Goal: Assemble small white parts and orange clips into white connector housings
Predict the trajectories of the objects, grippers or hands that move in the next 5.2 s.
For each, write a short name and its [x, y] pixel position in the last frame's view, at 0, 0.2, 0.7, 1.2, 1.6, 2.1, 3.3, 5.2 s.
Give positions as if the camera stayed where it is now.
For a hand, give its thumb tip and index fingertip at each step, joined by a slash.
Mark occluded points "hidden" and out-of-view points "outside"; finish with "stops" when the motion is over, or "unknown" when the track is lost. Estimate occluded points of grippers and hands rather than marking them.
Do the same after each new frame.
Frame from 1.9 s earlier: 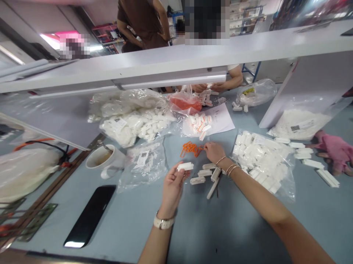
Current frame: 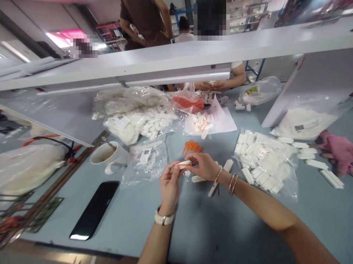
white connector housing: [184, 164] [183, 164] [184, 165] [183, 168] [181, 163] [182, 166] [189, 175] [206, 120]
orange ring clip: [184, 165] [183, 166] [184, 166] [183, 167] [182, 166] [182, 164] [188, 172] hidden
left hand: [178, 167]/[179, 163] [176, 166]/[177, 163] [177, 167]/[177, 164] [177, 169]/[178, 165] [178, 167]/[177, 160] [178, 168]/[176, 162] [186, 172]/[186, 167] [193, 172]/[191, 168]
right hand: [185, 168]/[186, 164] [185, 166]/[185, 163] [189, 162]/[187, 162] [190, 165]/[187, 163] [186, 166]/[186, 161] [188, 169]/[187, 163] [186, 169]/[190, 172] [205, 120]/[207, 113]

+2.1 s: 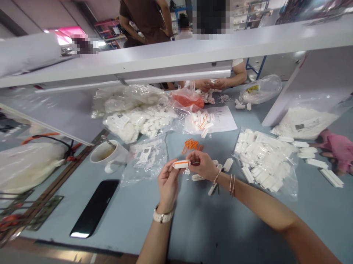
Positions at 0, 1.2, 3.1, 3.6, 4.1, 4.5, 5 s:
white connector housing: [181, 165] [189, 174] [206, 119] hidden hidden hidden hidden
orange ring clip: [181, 163] [188, 171] hidden hidden hidden hidden hidden
white connector housing: hidden hidden hidden [238, 105] [237, 109] [219, 108] [186, 158]
left hand: [178, 167]/[176, 161] [186, 171]/[186, 166] [193, 171]/[191, 167] [191, 170]/[190, 169] [189, 170]/[189, 170] [191, 169]/[190, 168] [184, 165]/[181, 158]
right hand: [188, 168]/[187, 162] [186, 168]/[190, 171] [205, 118]/[207, 112] [239, 110]/[239, 106] [239, 109]/[239, 108] [220, 111]/[219, 103] [184, 165]/[187, 156]

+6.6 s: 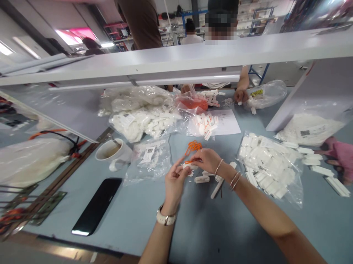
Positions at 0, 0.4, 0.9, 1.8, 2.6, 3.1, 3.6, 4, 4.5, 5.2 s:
left hand: [188, 167]/[183, 158] [186, 167]/[183, 160] [180, 165]/[179, 163] [178, 167]/[181, 163] [179, 167]/[178, 168] [177, 166]/[177, 168] [178, 166]/[176, 165] [179, 167]/[180, 164] [179, 166]/[178, 160] [178, 166]/[176, 160]
right hand: [191, 164]/[189, 163] [188, 167]/[186, 164] [185, 167]/[184, 158] [185, 167]/[184, 164] [188, 161]/[188, 162] [184, 168]/[187, 162] [185, 168]/[186, 164] [188, 163]/[189, 163] [186, 167]/[187, 161] [187, 170]/[187, 162]

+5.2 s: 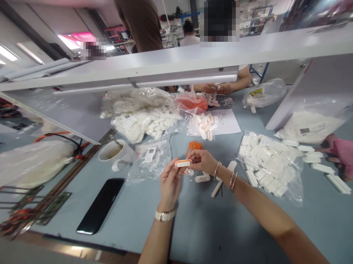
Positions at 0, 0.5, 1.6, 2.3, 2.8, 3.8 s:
white connector housing: [183, 164] [184, 168] [185, 165] [183, 166] [184, 167] [205, 132]
orange ring clip: [183, 161] [184, 165] [186, 163] [184, 164] [184, 164] [204, 131]
left hand: [178, 166]/[177, 160] [181, 168]/[179, 162] [186, 169]/[181, 160] [189, 171]/[178, 160] [184, 168]/[178, 160] [184, 164]/[179, 159]
right hand: [187, 169]/[187, 162] [188, 169]/[187, 166] [188, 172]/[187, 161] [187, 171]/[184, 165] [182, 167]/[187, 164] [204, 130]/[206, 128]

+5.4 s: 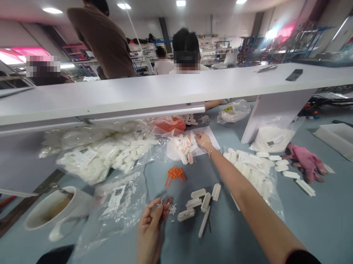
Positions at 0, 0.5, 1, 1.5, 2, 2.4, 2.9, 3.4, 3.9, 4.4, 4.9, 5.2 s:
left hand: [164, 204]/[159, 199] [161, 204]/[158, 201] [162, 205]/[161, 201] [163, 205]/[161, 201] [161, 205]/[160, 202] [161, 205]/[161, 202] [161, 205]/[162, 202] [162, 205]/[162, 202] [164, 205]/[164, 202] [166, 205]/[167, 202] stops
right hand: [195, 137]/[196, 135] [195, 136]/[197, 133] [197, 144]/[194, 138] [192, 147]/[194, 141] [187, 165]/[188, 143] [192, 151]/[193, 139] [201, 148]/[197, 140] [203, 144]/[204, 141] [199, 147]/[201, 143] [204, 140]/[208, 134] [203, 141]/[204, 131] [203, 142]/[204, 131]

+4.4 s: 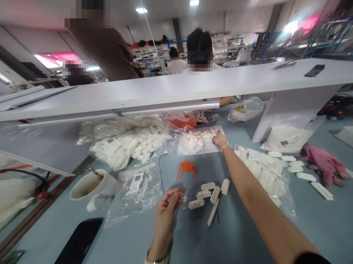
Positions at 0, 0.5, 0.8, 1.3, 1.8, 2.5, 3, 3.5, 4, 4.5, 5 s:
left hand: [179, 193]/[179, 191] [180, 193]/[180, 192] [180, 193]/[180, 193] [183, 194]/[182, 193] [185, 195]/[184, 193] [187, 197]/[186, 195] [188, 197]/[187, 195] [188, 196]/[187, 195] [187, 196]/[188, 196] [187, 195]/[187, 195] [190, 196]/[189, 194]
right hand: [214, 138]/[218, 132] [213, 139]/[214, 129] [213, 139]/[214, 129] [212, 138]/[215, 134] [201, 145]/[213, 129] [197, 148]/[209, 132] [198, 148]/[209, 132] [199, 144]/[210, 132] [186, 151]/[198, 132] [204, 142]/[213, 133] [206, 146]/[217, 135]

